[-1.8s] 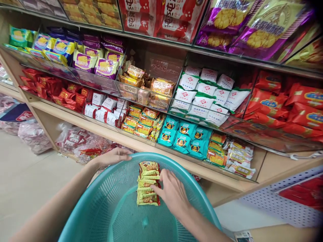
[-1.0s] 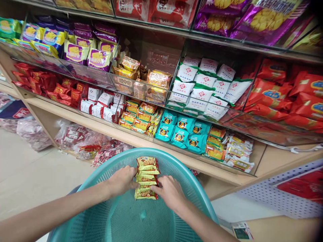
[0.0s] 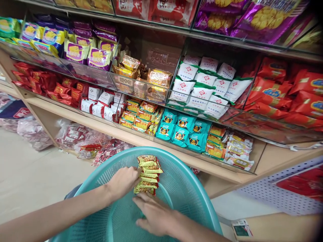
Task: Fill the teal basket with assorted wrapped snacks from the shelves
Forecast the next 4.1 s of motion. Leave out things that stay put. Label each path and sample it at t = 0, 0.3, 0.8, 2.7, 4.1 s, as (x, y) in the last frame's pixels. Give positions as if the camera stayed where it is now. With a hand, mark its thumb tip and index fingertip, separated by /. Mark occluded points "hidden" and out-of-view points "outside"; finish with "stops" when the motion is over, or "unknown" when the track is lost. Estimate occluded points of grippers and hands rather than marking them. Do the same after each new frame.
teal plastic basket: (140, 204) (140, 204) (140, 204) (140, 204) (137, 186)
left hand: (139, 177)/(137, 178) (142, 179)/(133, 178) (149, 163)/(150, 158) (145, 165)/(138, 158) (125, 146)/(131, 158)
right hand: (135, 224)/(132, 201) (135, 224)/(132, 206) (136, 227)/(134, 210) (160, 160)/(153, 159) (165, 160)/(163, 161)

